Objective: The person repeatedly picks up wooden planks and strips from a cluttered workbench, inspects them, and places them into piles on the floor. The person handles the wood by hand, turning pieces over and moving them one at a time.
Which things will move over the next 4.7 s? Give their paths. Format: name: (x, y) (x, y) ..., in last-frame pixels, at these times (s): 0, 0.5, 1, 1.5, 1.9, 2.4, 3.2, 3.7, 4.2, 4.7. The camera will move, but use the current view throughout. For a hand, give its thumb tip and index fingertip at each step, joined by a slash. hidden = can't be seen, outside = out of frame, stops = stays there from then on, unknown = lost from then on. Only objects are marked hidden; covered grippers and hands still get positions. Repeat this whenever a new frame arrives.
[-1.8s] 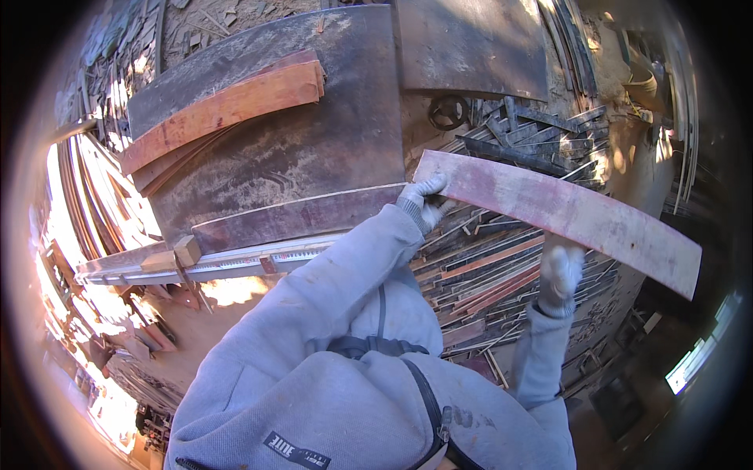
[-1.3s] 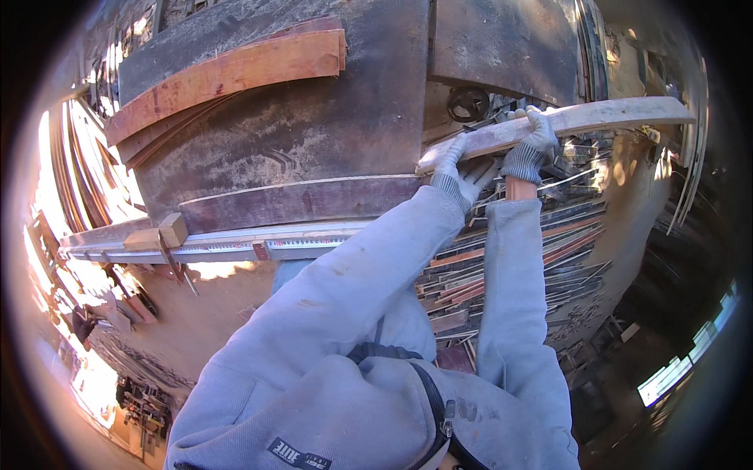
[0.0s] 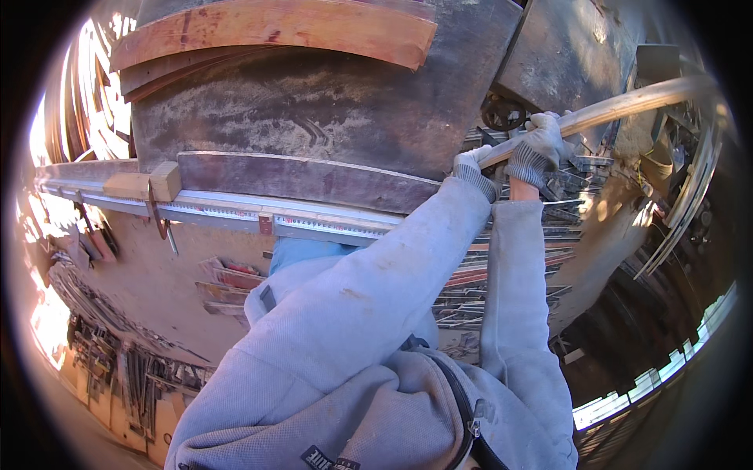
red plank with a pale worn back: (582, 119) (556, 291) (502, 242) (473, 143) (467, 148) (453, 208) (415, 245) (328, 200) (328, 173) (302, 16)
stack of orange-brown planks: (271, 29) (271, 29) (271, 29) (271, 29) (271, 29) (271, 29) (271, 29) (271, 29) (271, 29) (239, 46)
left hand: (480, 145)/(488, 146) (524, 181)/(537, 171) (525, 146)/(532, 136) (332, 135)/(331, 121) (422, 121)/(406, 72) (434, 117)/(428, 108) (383, 107)/(377, 97) (137, 116)/(112, 108) (301, 183)/(302, 140) (227, 49)/outside
right hand: (534, 118)/(554, 117) (573, 331)/(577, 271) (470, 312)/(500, 258) (463, 209)/(494, 177) (459, 218)/(488, 184) (468, 267)/(486, 238) (441, 286)/(440, 248) (379, 211)/(405, 170) (459, 180)/(467, 174) (377, 39)/outside

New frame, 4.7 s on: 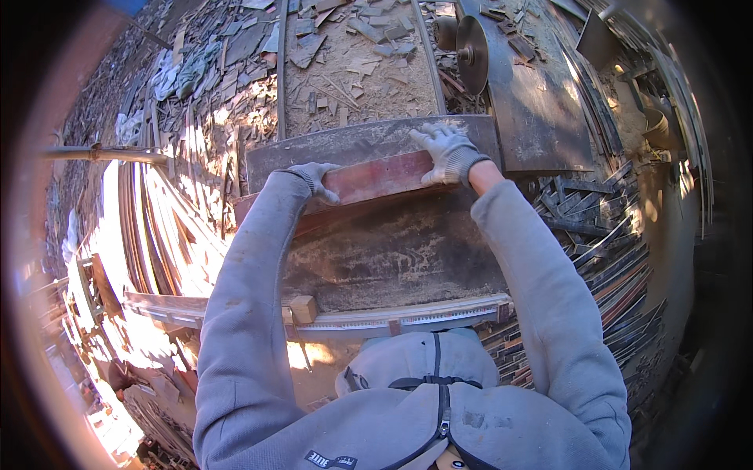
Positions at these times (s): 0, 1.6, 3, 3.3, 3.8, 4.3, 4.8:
red plank with a pale worn back: (376, 177) (503, 287) (659, 283) (677, 271) (696, 256) (701, 272) (704, 297)
stack of orange-brown planks: (341, 204) (505, 264) (659, 275) (675, 263) (697, 251) (702, 269) (707, 295)
left hand: (336, 207)/(337, 168) (464, 317)/(476, 276) (659, 293)/(656, 287) (674, 279)/(671, 275) (691, 271)/(689, 267) (701, 276)/(700, 272) (705, 296)/(705, 293)
right hand: (426, 180)/(415, 129) (511, 387)/(514, 386) (639, 352)/(639, 351) (670, 328)/(668, 328) (666, 319)/(665, 320) (677, 323)/(676, 322) (682, 328)/(681, 327)

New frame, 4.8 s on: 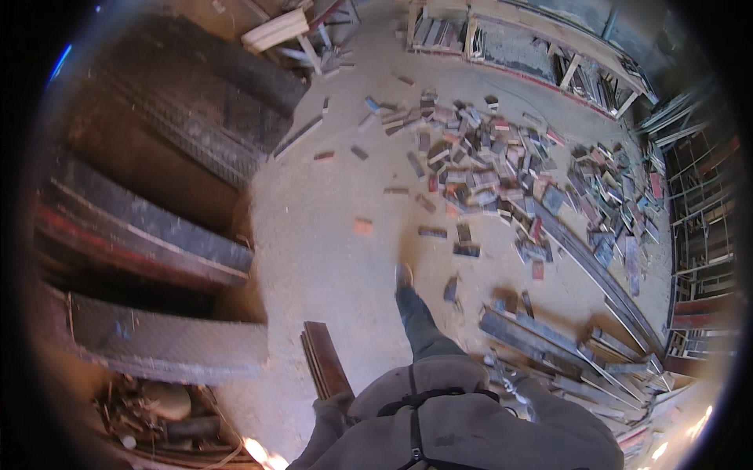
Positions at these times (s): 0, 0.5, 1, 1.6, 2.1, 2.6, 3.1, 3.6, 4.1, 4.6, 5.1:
red plank with a pale worn back: (331, 370) (317, 214) (381, 62) (435, 41) (433, 24) hidden hidden hidden hidden hidden hidden
stack of orange-brown planks: (319, 371) (307, 211) (378, 55) (435, 41) (433, 24) hidden hidden hidden hidden hidden hidden
left hand: (349, 398)/(345, 400) (314, 239)/(308, 246) (378, 59)/(380, 65) (437, 40)/(440, 43) (412, 32)/(409, 37) (375, 46)/(372, 49) (441, 63)/(438, 66) (453, 137)/(451, 138) (463, 285)/(461, 281) (466, 344)/(467, 341) (539, 466)/(542, 467)
right hand: (501, 373)/(502, 374) (443, 166)/(450, 169) (419, 76)/(427, 86) (431, 36)/(439, 49) (427, 27)/(437, 29) (433, 70)/(429, 74) (352, 108)/(350, 114) (323, 149)/(323, 155) (318, 210)/(315, 211) unknown

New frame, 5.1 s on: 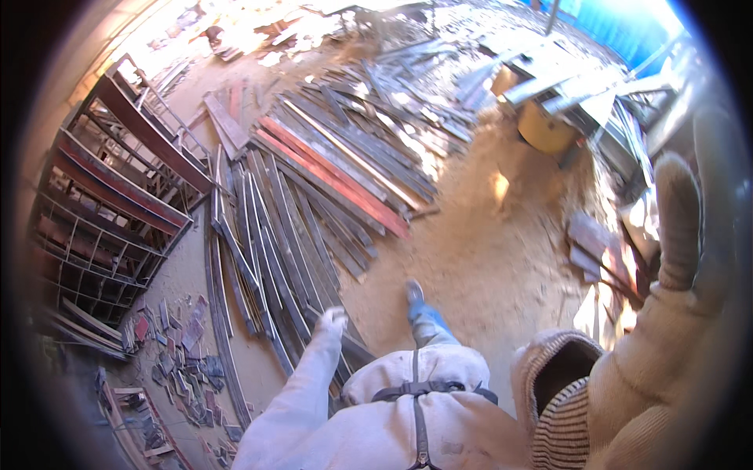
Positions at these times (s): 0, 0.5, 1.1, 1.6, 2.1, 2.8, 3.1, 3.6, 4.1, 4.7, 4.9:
short black wooden strip: hidden hidden hidden hidden hidden (406, 64) (406, 64) (406, 64) (403, 64) outside outside
left hand: (344, 319)/(342, 309) (345, 275)/(346, 277) (292, 98)/(292, 100) (285, 111)/(286, 112) (285, 71)/(286, 74) (297, 65)/(297, 69) (328, 39)/(328, 41) (367, 47)/(367, 48) (384, 55)/(384, 57) outside/(380, 1) outside

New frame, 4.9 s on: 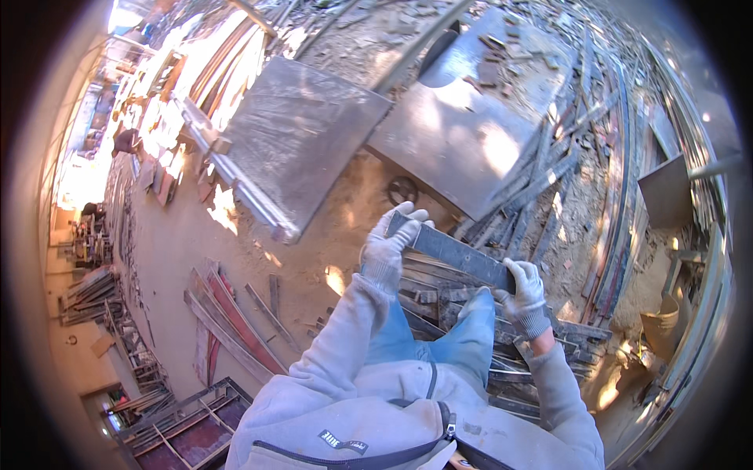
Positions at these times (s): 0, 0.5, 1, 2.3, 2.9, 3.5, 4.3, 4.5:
metal sliding saw table with ruler fence: (300, 143) (298, 141) (304, 131) (308, 130) (308, 130) (311, 128) (318, 117) (318, 116)
short black wooden strip: (456, 255) (355, 221) (368, 213) (441, 147) (373, 182) (318, 220) (329, 223) (334, 219)
left hand: (415, 225)/(410, 206) (279, 243)/(285, 193) (280, 240)/(286, 192) (438, 158)/(453, 138) (324, 190)/(330, 139) (287, 230)/(305, 195) (289, 222)/(309, 193) (291, 218)/(312, 190)
right hand: (495, 293)/(508, 259) (387, 263)/(398, 239) (395, 261)/(410, 239) (466, 180)/(478, 153) (402, 227)/(414, 204) (348, 256)/(357, 233) (366, 262)/(373, 245) (373, 257)/(380, 241)

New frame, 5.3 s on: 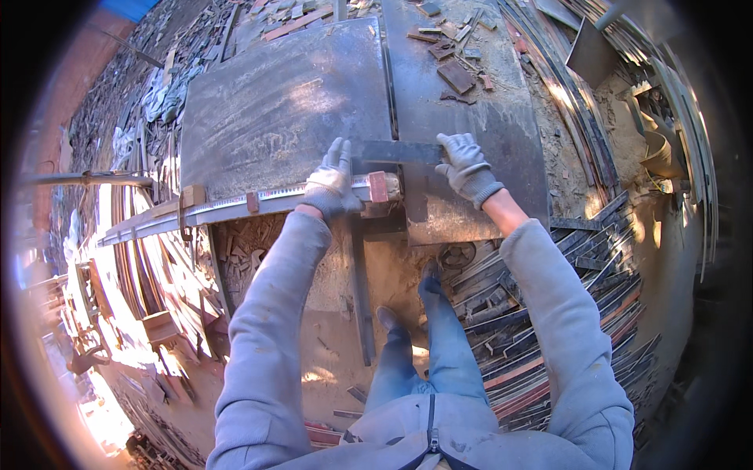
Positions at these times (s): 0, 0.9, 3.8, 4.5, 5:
short black wooden strip: (394, 152) (378, 148) hidden hidden hidden
small dark wooden offcut: hidden hidden (507, 154) (511, 133) (511, 133)
long dark wooden strip: hidden hidden (525, 100) (522, 81) (540, 96)
left hand: (356, 202)/(344, 140) (356, 189)/(355, 137) (505, 145)/(518, 143) (509, 152)/(514, 149) (506, 156)/(511, 152)
right hand: (439, 166)/(440, 139) (470, 264)/(474, 242) (487, 182)/(491, 184) (474, 128)/(497, 124) (519, 168)/(512, 158)

